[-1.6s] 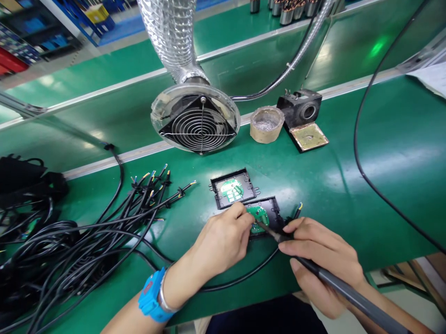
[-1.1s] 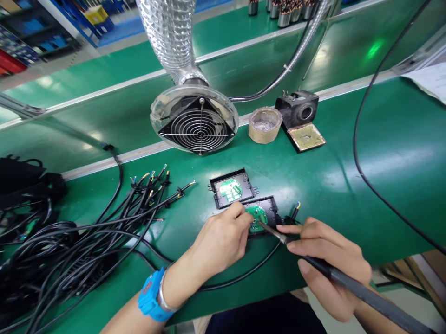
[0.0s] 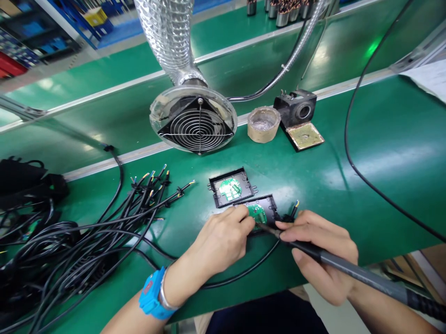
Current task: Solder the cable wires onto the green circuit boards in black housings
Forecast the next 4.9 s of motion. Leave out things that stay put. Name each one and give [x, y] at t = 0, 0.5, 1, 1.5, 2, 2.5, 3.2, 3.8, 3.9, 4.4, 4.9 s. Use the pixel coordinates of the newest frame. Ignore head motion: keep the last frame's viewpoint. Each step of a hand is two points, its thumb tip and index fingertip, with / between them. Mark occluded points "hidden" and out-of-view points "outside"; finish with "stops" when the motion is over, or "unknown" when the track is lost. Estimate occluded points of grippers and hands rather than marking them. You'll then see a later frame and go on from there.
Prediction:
soldering iron: [341, 265] [339, 263] [339, 264] [337, 272] [344, 269] [350, 261] [347, 255] [342, 248] [341, 247] [340, 262] [343, 241]
right hand: [300, 250]/[283, 242] [301, 249]/[284, 241] [300, 249]/[283, 242] [300, 254]/[283, 249] [307, 254]/[291, 246] [304, 251]/[293, 243] [305, 248]/[290, 246] [300, 243]/[285, 243] [300, 243]/[285, 243] [300, 251]/[287, 253] [302, 239]/[288, 238]

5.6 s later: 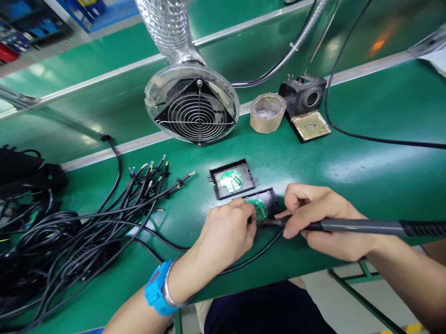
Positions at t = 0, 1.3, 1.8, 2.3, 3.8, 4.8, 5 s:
soldering iron: [338, 225] [364, 214] [339, 217] [343, 224] [244, 224] [256, 192] [254, 195]
black cable with stripped wire ends: [174, 247] [173, 247] [171, 247] [191, 257] stops
black cable with stripped wire ends: [230, 270] [230, 270] [230, 270] [227, 279] [156, 220] [136, 248] [142, 250]
left hand: [250, 220]/[253, 223] [249, 219]/[253, 223] [250, 219]/[252, 223] [237, 214]/[237, 205] [113, 244]/[125, 216] [218, 196]/[219, 195] [216, 195]/[217, 201]
right hand: [306, 225]/[288, 239] [325, 217]/[323, 223] [305, 208]/[303, 190] [319, 227]/[314, 207] [227, 219]/[227, 218] [224, 194]/[230, 172] [223, 195]/[229, 178]

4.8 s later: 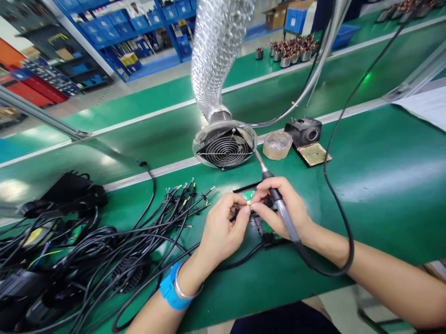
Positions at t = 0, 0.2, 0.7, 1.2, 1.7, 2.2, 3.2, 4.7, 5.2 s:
soldering iron: [281, 206] [281, 207] [276, 230] [281, 223] [280, 228] [298, 203] [299, 205] [288, 207] [295, 208]
black cable with stripped wire ends: [183, 254] [188, 256] [176, 274] [169, 264] [167, 265] [166, 244] [180, 226] stops
left hand: [248, 210]/[248, 211] [248, 210]/[248, 215] [245, 207]/[244, 217] [254, 230]/[247, 234] [253, 224]/[246, 230] [232, 206]/[237, 202] [245, 201]/[245, 204] [241, 203]/[241, 208] [241, 202]/[240, 208]
right hand: [255, 208]/[260, 191] [256, 208]/[262, 195] [256, 220]/[257, 222] [253, 220]/[254, 209] [259, 226]/[259, 215] [271, 200]/[269, 192] [283, 206]/[270, 199] [273, 208]/[259, 198] [280, 207]/[267, 199]

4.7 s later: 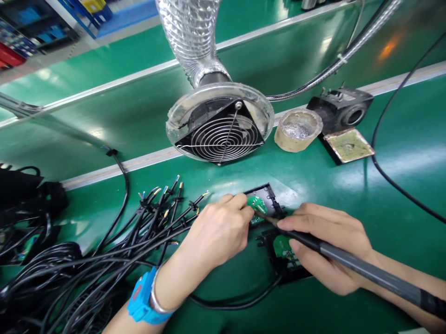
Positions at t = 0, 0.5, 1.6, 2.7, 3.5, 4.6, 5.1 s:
soldering iron: [334, 253] [353, 260] [341, 260] [346, 258] [356, 249] [346, 239] [343, 235]
right hand: [300, 240]/[280, 228] [315, 244]/[295, 232] [302, 247]/[285, 235] [308, 248]/[290, 239] [312, 247]/[296, 237] [309, 239]/[288, 232] [307, 236]/[286, 231]

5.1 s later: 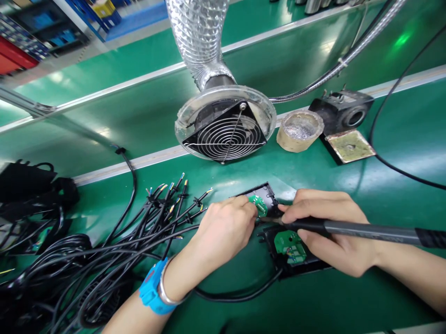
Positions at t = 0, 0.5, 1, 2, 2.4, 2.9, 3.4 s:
soldering iron: [340, 228] [339, 226] [340, 228] [355, 209] [339, 212] [337, 208] [364, 201]
right hand: [306, 231]/[286, 224] [304, 229]/[285, 222] [304, 230]/[289, 223] [314, 217]/[298, 219] [302, 219]/[290, 229] [309, 213]/[290, 226] [322, 210]/[311, 220]

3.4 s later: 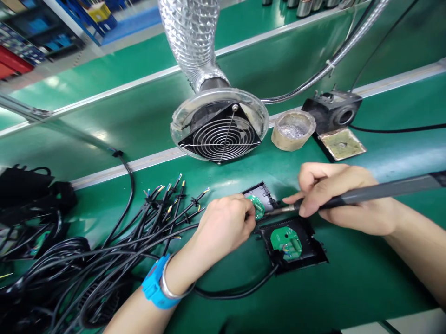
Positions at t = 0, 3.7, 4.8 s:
soldering iron: [352, 196] [337, 287] [380, 302]
black cable with stripped wire ends: [166, 236] [208, 251] [208, 251]
left hand: [248, 215]/[251, 220] outside [221, 289]/[209, 298]
right hand: [314, 206]/[303, 216] [268, 284]/[290, 240] [319, 274]/[328, 254]

